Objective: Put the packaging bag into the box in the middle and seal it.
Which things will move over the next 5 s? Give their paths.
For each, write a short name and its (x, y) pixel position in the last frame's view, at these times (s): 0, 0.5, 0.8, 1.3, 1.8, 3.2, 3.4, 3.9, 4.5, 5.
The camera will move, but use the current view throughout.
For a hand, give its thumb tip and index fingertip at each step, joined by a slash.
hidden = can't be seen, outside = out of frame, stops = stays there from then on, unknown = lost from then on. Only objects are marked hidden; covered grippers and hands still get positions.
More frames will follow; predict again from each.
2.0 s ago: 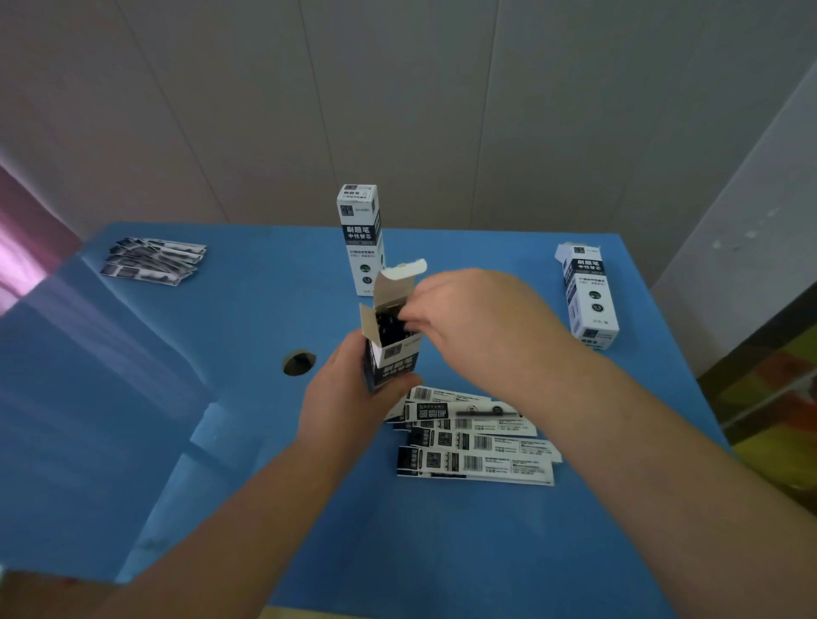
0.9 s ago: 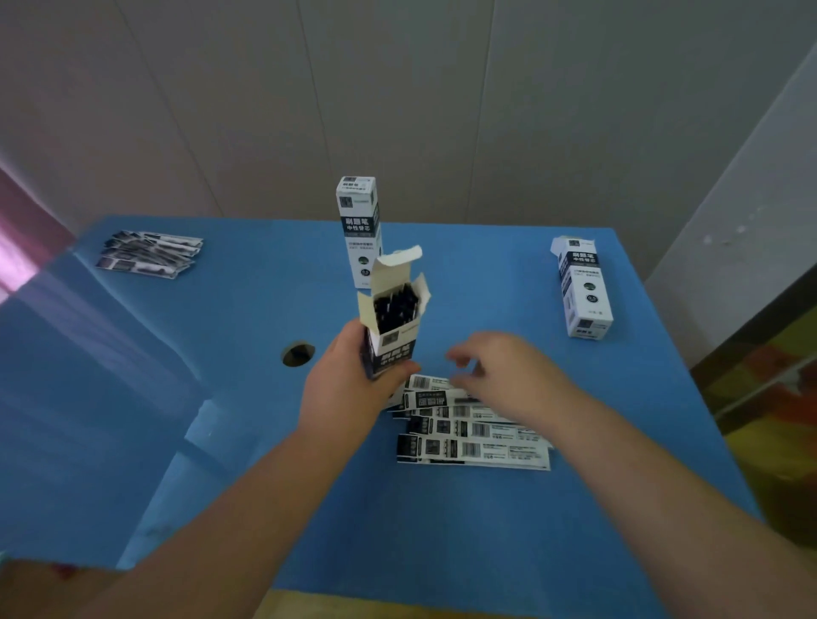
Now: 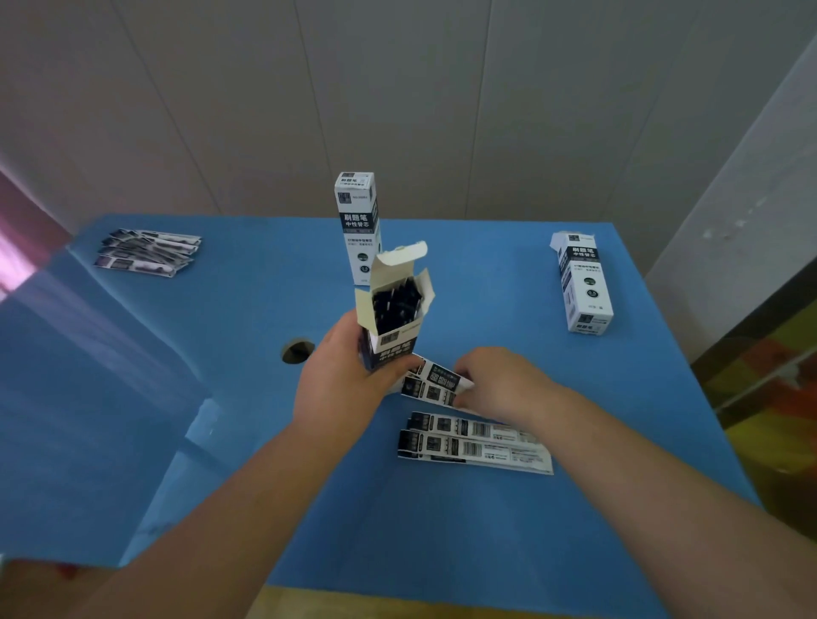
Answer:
white and black pen refill box: (391, 340) (385, 336) (388, 334) (395, 340) (394, 341) (396, 345) (392, 343) (365, 333) (363, 328) (352, 321)
small bunch of pen refill packets: (454, 384) (483, 367) (514, 285) (474, 194) (413, 247) hidden hidden hidden hidden hidden
left hand: (417, 357)/(391, 324) (413, 353)/(386, 319) (414, 354)/(386, 324) (419, 360)/(399, 327) (416, 360)/(396, 325) (421, 365)/(406, 331) (417, 365)/(402, 325) (380, 348)/(344, 276) (346, 320)/(349, 275) (339, 262)/(338, 231)
right hand: (456, 397)/(463, 396) (478, 374)/(491, 378) (487, 307)/(490, 309) (422, 238)/(431, 253) (382, 297)/(398, 287) (423, 305)/(421, 308) (407, 304)/(417, 310) (382, 328)/(397, 295) (384, 312)/(376, 285) (377, 313)/(370, 286)

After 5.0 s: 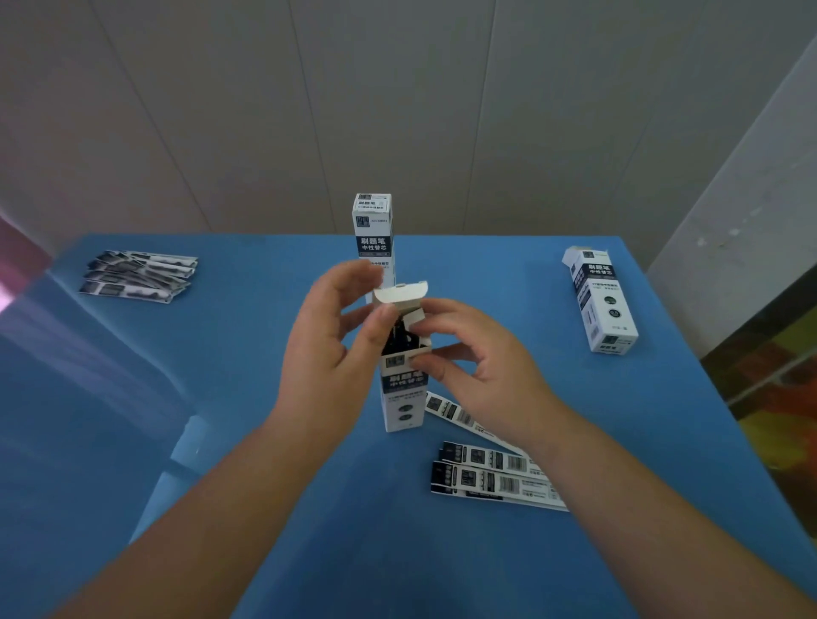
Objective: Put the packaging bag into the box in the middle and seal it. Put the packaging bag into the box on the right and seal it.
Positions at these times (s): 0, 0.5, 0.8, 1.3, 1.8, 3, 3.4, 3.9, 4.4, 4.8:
white and black pen refill box: (403, 371) (404, 371) (406, 371) (408, 370) (412, 361) (477, 257) stops
white and black pen refill box: (603, 301) (603, 301) (603, 301) (603, 301) (603, 301) (603, 301) (603, 301) (603, 301) (596, 298) (641, 303)
left hand: (384, 305)/(384, 273) (392, 327)/(406, 318) (390, 322)/(402, 318) (390, 329)/(400, 326) (399, 365)/(400, 314) (470, 296)/(462, 262) (475, 329)/(439, 305) (620, 326)/(566, 300) (627, 305)/(592, 303) (660, 336)/(624, 295)
right hand: (416, 352)/(408, 324) (416, 354)/(421, 323) (419, 341)/(415, 318) (409, 338)/(415, 338) (414, 354)/(412, 329) (490, 288)/(495, 256) (552, 311)/(558, 285) (690, 352)/(702, 320) (777, 372)/(785, 341) (740, 350)/(743, 319)

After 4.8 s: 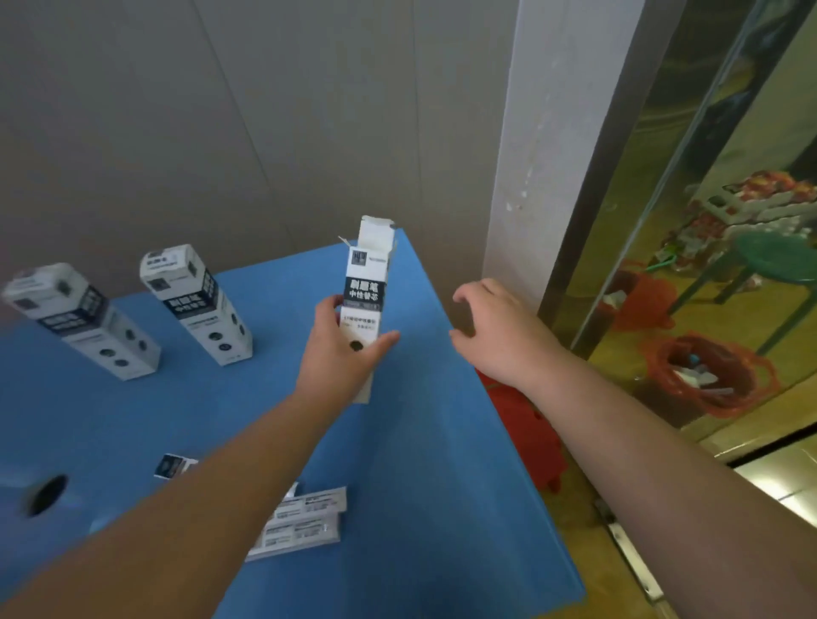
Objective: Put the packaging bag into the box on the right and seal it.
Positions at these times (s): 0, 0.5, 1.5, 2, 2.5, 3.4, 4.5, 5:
white and black pen refill box: (364, 306) (107, 426) (40, 481) (58, 468) (56, 471) (82, 455) (69, 473) (63, 475)
small bunch of pen refill packets: (306, 505) (306, 505) (299, 457) (303, 441) (308, 438) (224, 388) (76, 402) hidden
left hand: (389, 332)/(350, 301) (145, 442)/(89, 412) (93, 492)/outside (109, 486)/(18, 476) (88, 489)/(37, 462) (119, 478)/(51, 454) (101, 495)/(56, 456) (97, 495)/(50, 465)
right hand: (452, 327)/(455, 295) (285, 391)/(292, 349) (245, 485)/(259, 479) (246, 452)/(268, 456) (248, 439)/(276, 438) (139, 395)/(127, 383) outside/(22, 401) (217, 486)/(286, 486)

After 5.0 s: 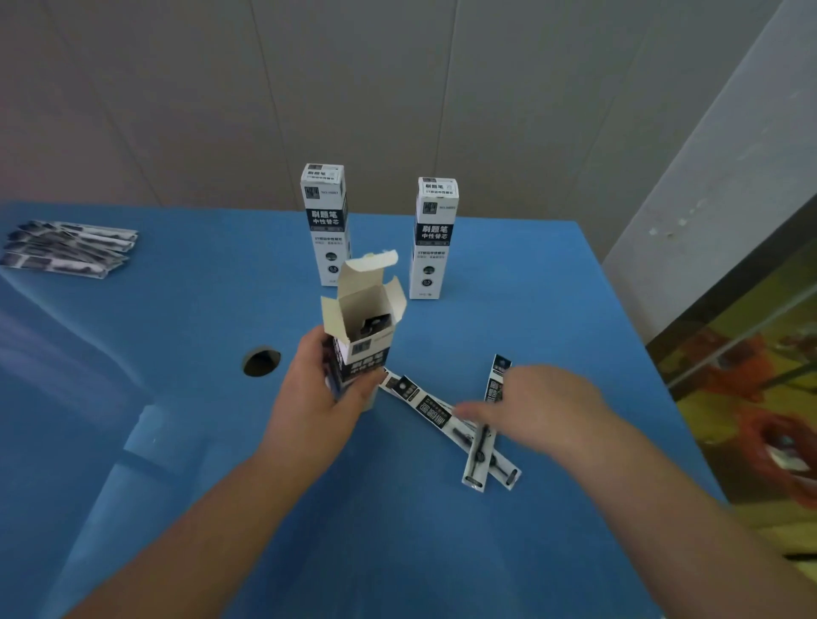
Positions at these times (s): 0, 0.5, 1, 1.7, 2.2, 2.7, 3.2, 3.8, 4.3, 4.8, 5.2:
white and black pen refill box: (360, 347) (357, 347) (355, 348) (366, 347) (367, 351) (365, 350) (379, 349) (440, 323) (458, 312) stops
small bunch of pen refill packets: (457, 426) (438, 409) (463, 405) (547, 246) (492, 235) (480, 236) (403, 282) hidden hidden hidden hidden
left hand: (381, 373)/(355, 335) (374, 372)/(354, 333) (375, 373)/(349, 330) (382, 373)/(361, 334) (386, 376)/(363, 332) (385, 375)/(360, 336) (394, 374)/(371, 336) (447, 354)/(427, 314) (457, 358)/(438, 291) (418, 388)/(384, 308) (305, 432)/(292, 364)
right hand: (452, 401)/(519, 422) (460, 418)/(461, 408) (456, 420)/(486, 416) (464, 260)/(474, 254) (414, 261)/(413, 256) (407, 267)/(403, 268) (382, 306)/(391, 301) (449, 288)/(451, 282) (512, 270)/(515, 253) (515, 354)/(518, 325) (446, 415)/(448, 378)

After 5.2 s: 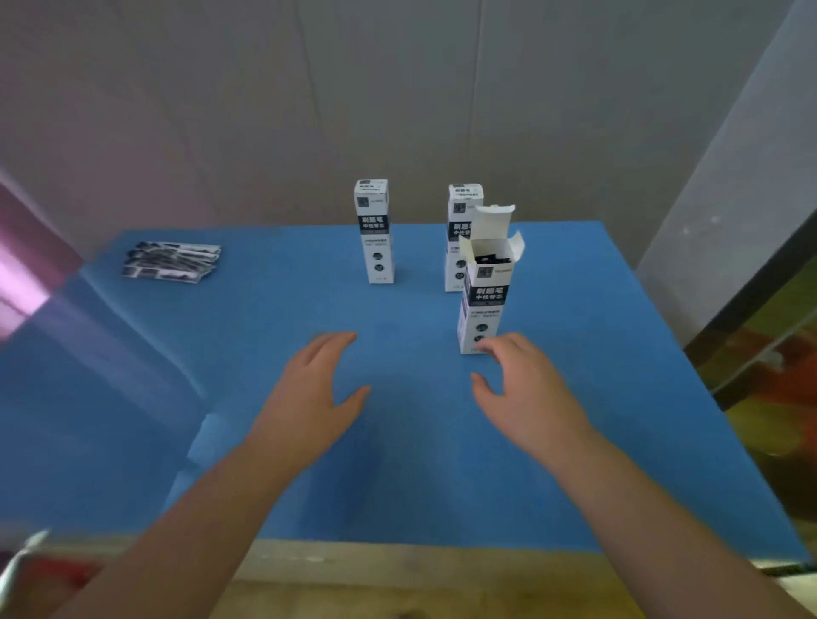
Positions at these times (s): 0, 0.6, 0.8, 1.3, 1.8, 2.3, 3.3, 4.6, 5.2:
white and black pen refill box: (485, 292) (485, 292) (485, 292) (485, 292) (485, 292) (485, 292) (485, 292) (485, 292) (436, 318)
stack of pen refill packets: (172, 262) (172, 262) (172, 262) (172, 262) (188, 265) (190, 263) (307, 340) (500, 391) (500, 391)
left hand: (361, 388)/(350, 335) (222, 381)/(209, 327) (166, 354)/(159, 305) (145, 321)/(154, 278) (173, 280)/(195, 243) (176, 272)/(184, 266) (305, 359)/(298, 366) (505, 307)/(443, 256) (443, 329)/(424, 289)
right hand: (476, 373)/(478, 345) (320, 348)/(325, 318) (267, 326)/(276, 301) (212, 306)/(225, 286) (222, 298)/(233, 280) (230, 294)/(239, 277) (393, 370)/(400, 336) (504, 401)/(510, 375) (511, 395)/(514, 397)

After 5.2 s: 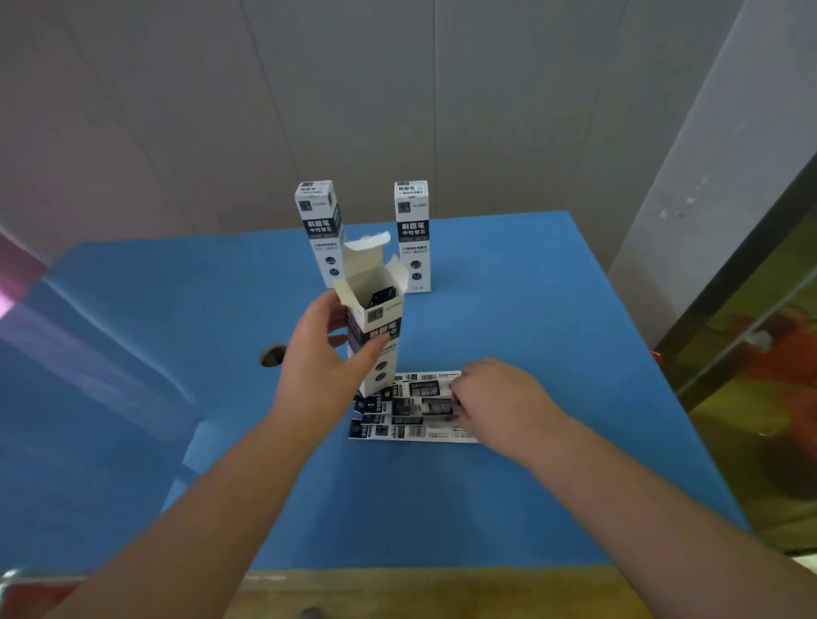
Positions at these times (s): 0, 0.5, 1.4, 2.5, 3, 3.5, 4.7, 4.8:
white and black pen refill box: (374, 327) (370, 325) (380, 335) (389, 335) (392, 332) (382, 332) stops
small bunch of pen refill packets: (431, 389) (434, 383) (497, 254) (406, 290) hidden hidden hidden hidden
small bunch of pen refill packets: hidden hidden (447, 385) (447, 385) (447, 385) (436, 384) (482, 355) (482, 342)
left hand: (383, 337)/(357, 297) (379, 338)/(357, 298) (394, 352)/(374, 311) (399, 349)/(387, 312) (393, 351)/(376, 309) (384, 349)/(367, 309) stops
right hand: (464, 401)/(468, 402) (478, 411)/(464, 408) (470, 251)/(464, 258) (376, 308)/(400, 314) (422, 253)/(415, 264) (447, 392)/(448, 384) (477, 362)/(493, 370) (474, 352)/(489, 360)

